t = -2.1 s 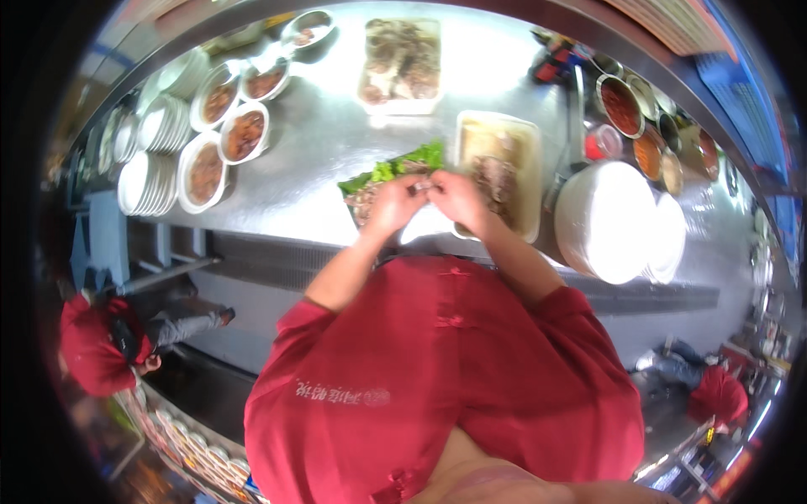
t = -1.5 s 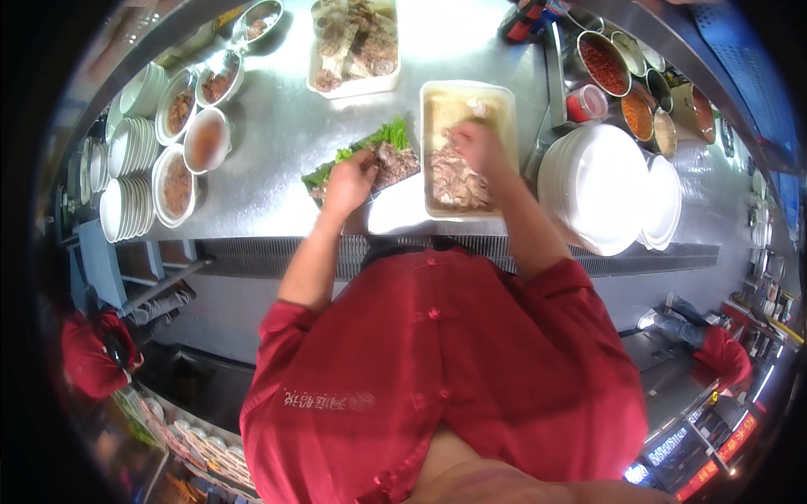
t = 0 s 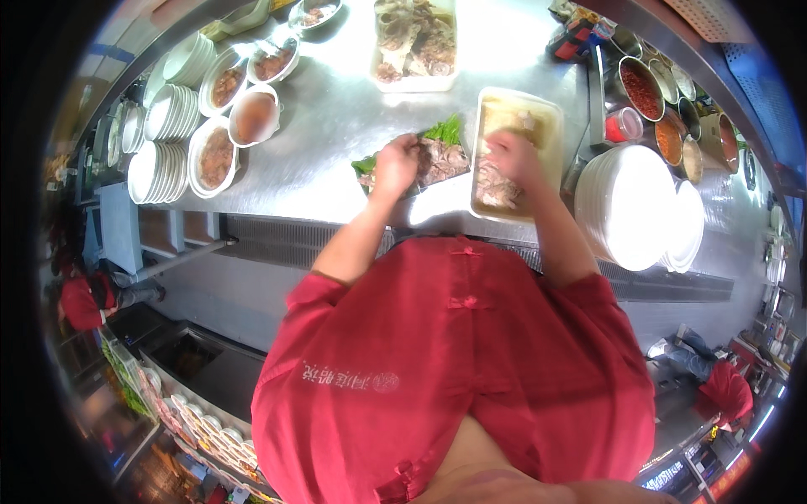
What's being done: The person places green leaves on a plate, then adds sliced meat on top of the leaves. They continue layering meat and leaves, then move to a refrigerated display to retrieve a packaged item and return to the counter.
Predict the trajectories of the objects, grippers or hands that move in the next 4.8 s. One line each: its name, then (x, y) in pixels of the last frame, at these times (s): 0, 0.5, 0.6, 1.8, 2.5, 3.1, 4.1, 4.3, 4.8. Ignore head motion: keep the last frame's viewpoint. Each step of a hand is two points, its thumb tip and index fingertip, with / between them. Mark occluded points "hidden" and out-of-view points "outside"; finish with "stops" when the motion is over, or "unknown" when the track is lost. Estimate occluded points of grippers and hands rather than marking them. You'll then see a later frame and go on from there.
handful of cooked meat slices: hidden hidden hidden hidden hidden hidden (503, 180) (512, 174) (411, 168)
small cooked meat slice: (415, 150) (401, 180) (416, 182) hidden hidden hidden hidden hidden hidden
left hand: (412, 150)/(410, 136) (414, 181)/(416, 174) (427, 183)/(430, 176) (412, 163)/(413, 154) (400, 193)/(403, 189) (394, 191)/(398, 187) (347, 194)/(347, 185) (334, 220)/(335, 214) (374, 186)/(371, 178)
right hand: (490, 149)/(486, 143) (511, 197)/(512, 191) (511, 195)/(512, 190) (468, 156)/(466, 151) (507, 190)/(504, 186) (456, 151)/(452, 139) (502, 185)/(503, 174) (514, 178)/(516, 166) (429, 172)/(427, 162)

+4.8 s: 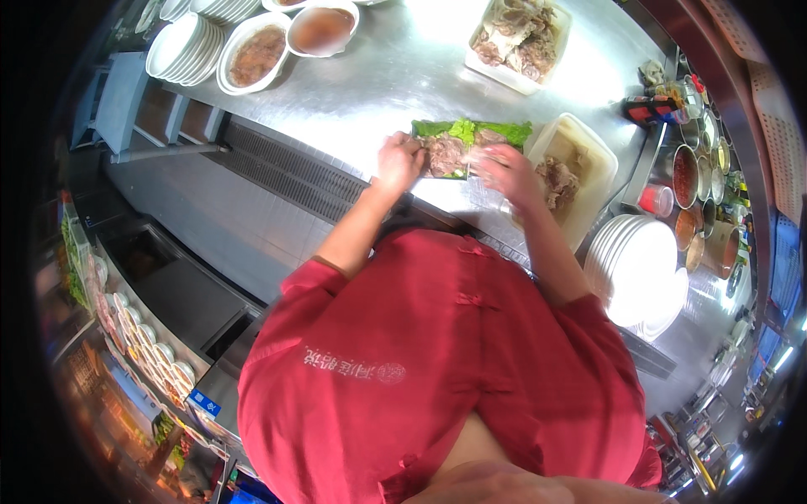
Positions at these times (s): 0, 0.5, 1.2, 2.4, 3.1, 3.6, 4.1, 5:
chunk of sliced cooked meat: hidden hidden hidden hidden (565, 176) (567, 156) stops
handful of cooked meat slices: (477, 155) (435, 145) (425, 152) (441, 154) stops
left hand: (420, 152)/(421, 143) (432, 159)/(430, 143) (422, 161)/(427, 150) (429, 160)/(437, 150) (384, 173)/(387, 157) (371, 194)/(372, 182) (382, 190)/(384, 175) (459, 185)/(463, 169)
right hand: (484, 164)/(484, 153) (434, 160)/(438, 132) (424, 165)/(430, 159) (545, 196)/(545, 194) (563, 190)/(567, 172) (564, 159)/(563, 154) (544, 193)/(543, 186) (551, 197)/(561, 179)

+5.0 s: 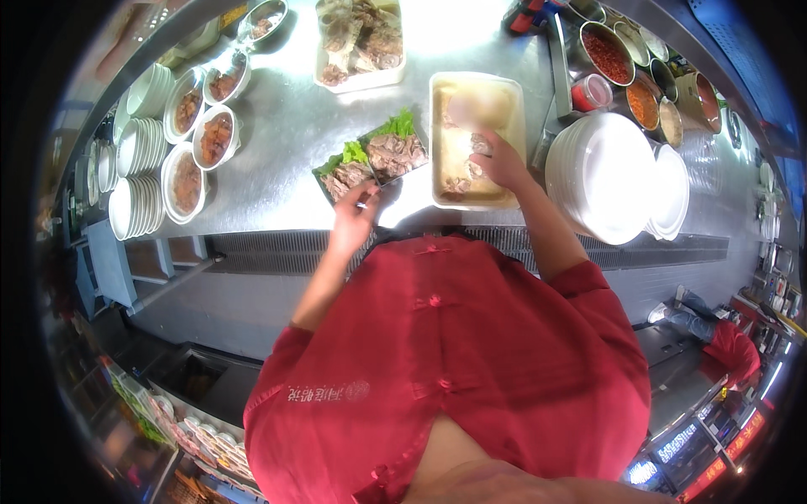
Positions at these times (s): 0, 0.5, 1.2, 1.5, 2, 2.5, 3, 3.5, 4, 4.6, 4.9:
bunch of cooked meat slices: hidden hidden hidden hidden hidden hidden (448, 149) (365, 163) (347, 174) (347, 174) (341, 171)
left hand: (377, 199)/(375, 183) (420, 185)/(422, 178) (428, 189)/(433, 176) (396, 194)/(403, 186) (326, 209)/(326, 202) (325, 203)/(321, 195) (343, 190)/(343, 179) (372, 171)/(370, 162) (344, 179)/(345, 168) (355, 181)/(351, 172) (341, 178)/(340, 171)
right hand: (474, 157)/(477, 134) (472, 187)/(468, 189) (447, 197)/(442, 194) (449, 179)/(444, 180) (367, 170)/(359, 171) (425, 129)/(417, 126) (442, 155)/(444, 139) (374, 162)/(367, 150) (357, 172)/(357, 162) stops

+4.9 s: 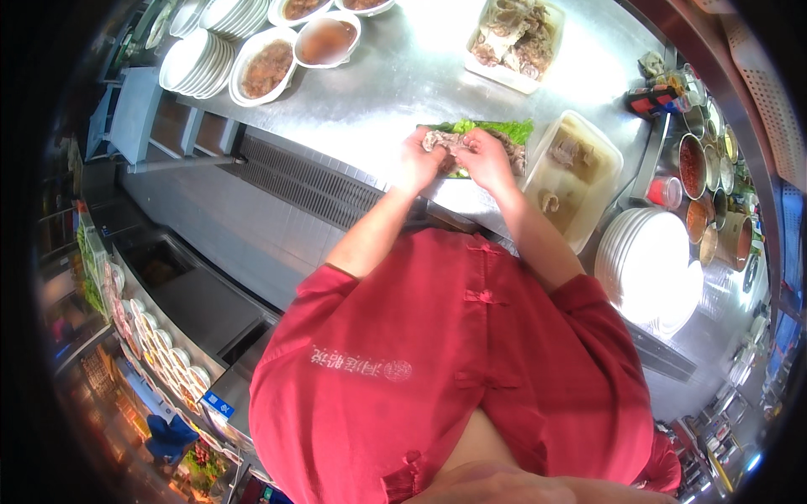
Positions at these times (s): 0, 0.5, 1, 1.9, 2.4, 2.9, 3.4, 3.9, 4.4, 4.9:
bunch of cooked meat slices: (443, 141) (413, 140) (434, 146) (416, 151) (447, 152) (417, 132) (442, 161) (439, 169) (440, 168) (444, 151)
left hand: (441, 148)/(443, 141) (418, 144)/(417, 141) (446, 152)/(449, 147) (417, 148)/(423, 153) (449, 149)/(446, 154) (411, 114)/(417, 130) (440, 157)/(451, 142) (441, 179)/(442, 174) (440, 182)/(441, 169) (433, 163)/(432, 144)
right hand: (456, 153)/(460, 146) (461, 154)/(462, 141) (452, 156)/(452, 149) (464, 156)/(467, 144) (448, 167)/(451, 162) (486, 152)/(492, 150) (462, 168)/(464, 154) (447, 181)/(448, 177) (445, 187)/(448, 182) (458, 167)/(460, 154)

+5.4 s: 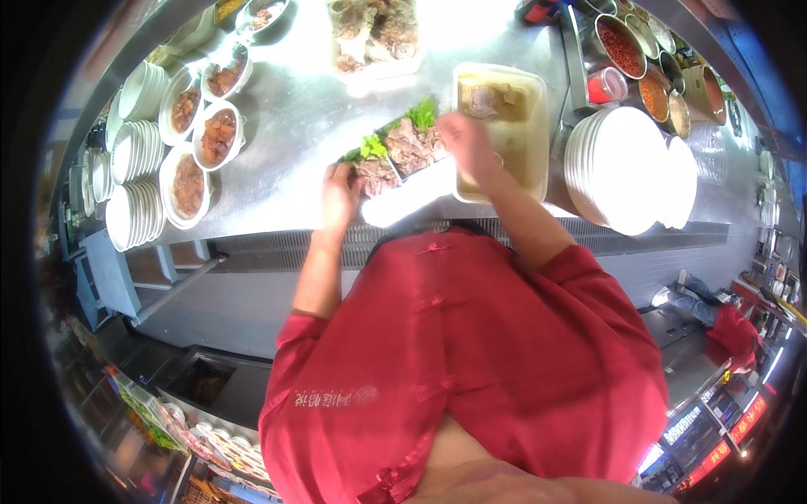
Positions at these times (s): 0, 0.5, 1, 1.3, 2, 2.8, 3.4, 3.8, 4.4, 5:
chunk of sliced cooked meat: (478, 100) (478, 100) (482, 102) (423, 143) (378, 158) (356, 165) (382, 150) (360, 152) (368, 151) (402, 139)
left hand: (363, 180)/(353, 168) (349, 190)/(345, 179) (347, 195)/(341, 187) (410, 167)/(396, 138) (377, 168)/(375, 152) (362, 173)/(363, 159) (383, 161)/(385, 152) (368, 150)/(369, 145) (386, 151)/(377, 139) (412, 141)/(406, 134)
right hand: (440, 132)/(438, 127) (504, 110)/(501, 101) (479, 108)/(474, 99) (441, 137)/(427, 124) (381, 155)/(381, 147) (420, 133)/(415, 123) (391, 154)/(391, 146) (404, 138)/(404, 134) (423, 127)/(422, 120) (424, 139)/(426, 133)

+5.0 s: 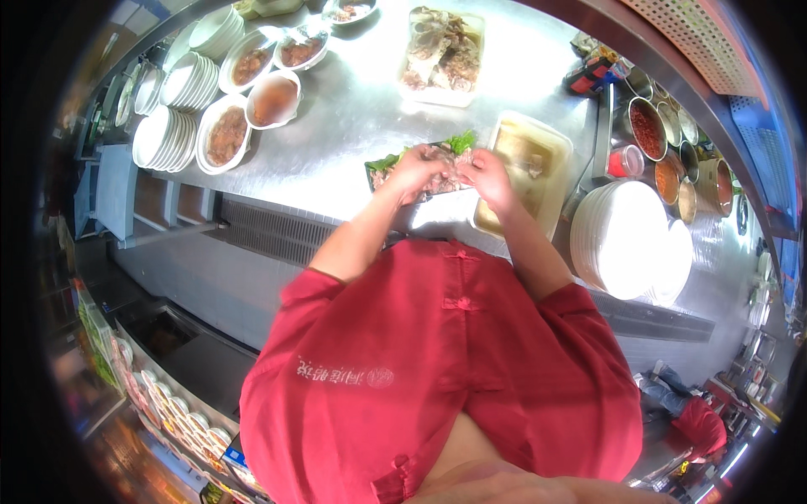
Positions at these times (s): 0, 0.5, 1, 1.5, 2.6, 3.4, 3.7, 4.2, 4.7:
chunk of sliced cooked meat: (440, 159) (419, 148) (418, 165) (393, 171) (351, 157) (392, 180) (393, 176) (356, 167) (373, 183)
left hand: (447, 164)/(443, 157) (433, 158)/(429, 148) (422, 157)/(424, 155) (385, 175)/(394, 157) (358, 166)/(356, 161) (392, 180)/(396, 176) (399, 185)/(396, 181) (361, 171)/(360, 166) (371, 181)/(371, 175)
right hand: (457, 166)/(460, 162) (470, 162)/(473, 155) (462, 164)/(460, 153) (442, 156)/(444, 147) (404, 166)/(404, 158) (398, 183)/(393, 166) (395, 180)/(390, 168) (398, 166)/(399, 158) (389, 184)/(384, 167)

